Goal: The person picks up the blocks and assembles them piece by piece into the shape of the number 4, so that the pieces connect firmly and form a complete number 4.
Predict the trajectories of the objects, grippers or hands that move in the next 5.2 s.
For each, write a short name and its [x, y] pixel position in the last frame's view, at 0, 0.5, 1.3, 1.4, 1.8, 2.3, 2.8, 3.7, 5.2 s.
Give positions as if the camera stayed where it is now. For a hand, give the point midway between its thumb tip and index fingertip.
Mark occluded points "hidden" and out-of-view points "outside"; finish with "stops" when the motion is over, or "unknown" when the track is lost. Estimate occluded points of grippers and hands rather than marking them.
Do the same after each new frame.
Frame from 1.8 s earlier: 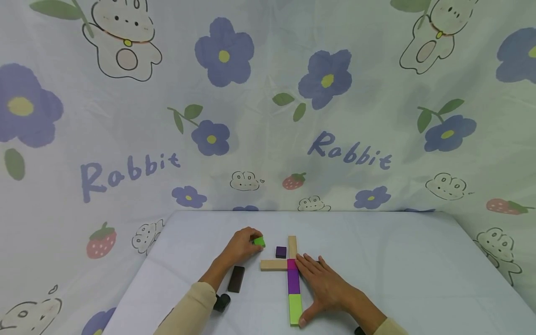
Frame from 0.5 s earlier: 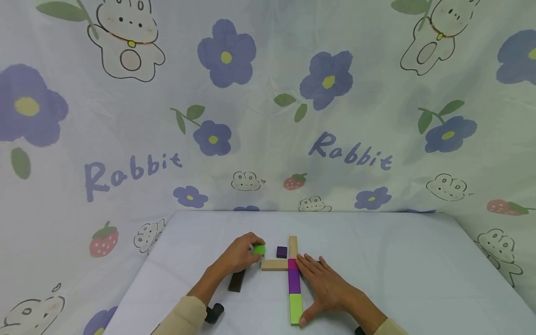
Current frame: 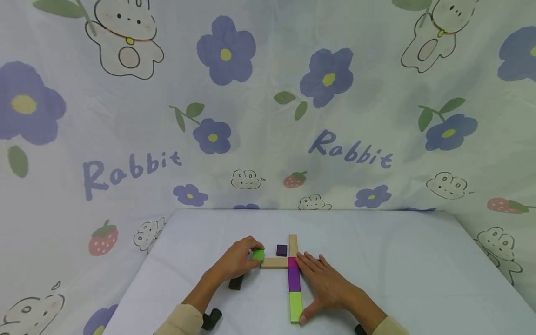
left hand: [253, 258] [250, 264] [250, 266] [250, 266] [251, 265] [251, 266] [251, 266] [241, 274] [230, 280]

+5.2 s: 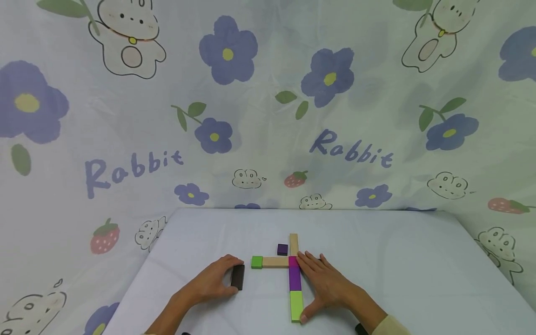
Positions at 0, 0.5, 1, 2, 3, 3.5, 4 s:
dark brown rectangular block: [238, 276] [238, 276] [238, 272] [245, 248] [259, 244] stops
left hand: [231, 279] [232, 277] [232, 273] [237, 249] [252, 244] stops

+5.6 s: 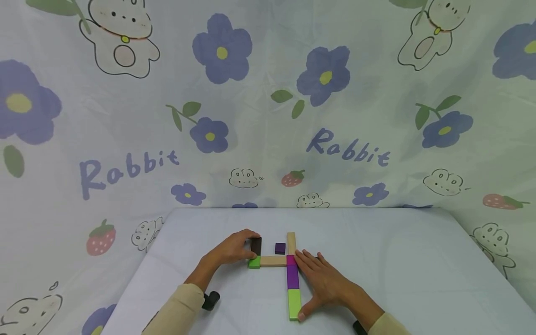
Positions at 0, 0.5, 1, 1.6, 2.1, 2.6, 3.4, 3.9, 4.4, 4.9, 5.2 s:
small dark purple cube: [280, 248] [280, 248] [280, 248] [280, 248] [280, 248] [280, 248] [281, 247] [281, 247] [279, 243] [275, 238] [272, 234]
left hand: [249, 249] [249, 249] [248, 249] [252, 245] [263, 243] [271, 247] [273, 249] [272, 249] [271, 245] [267, 241] [264, 236]

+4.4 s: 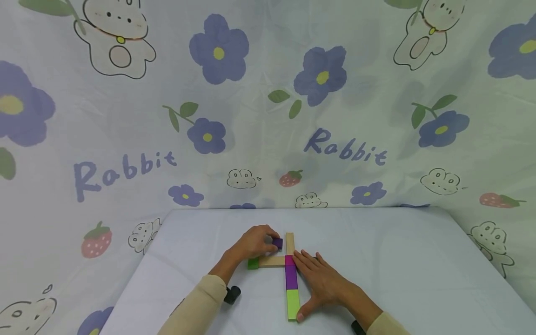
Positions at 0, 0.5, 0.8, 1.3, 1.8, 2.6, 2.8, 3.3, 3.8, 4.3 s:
small dark purple cube: [277, 244] [273, 239] [270, 234] [266, 233] [259, 231] [255, 232] stops
left hand: [269, 246] [266, 241] [262, 237] [258, 235] [251, 233] [247, 234] stops

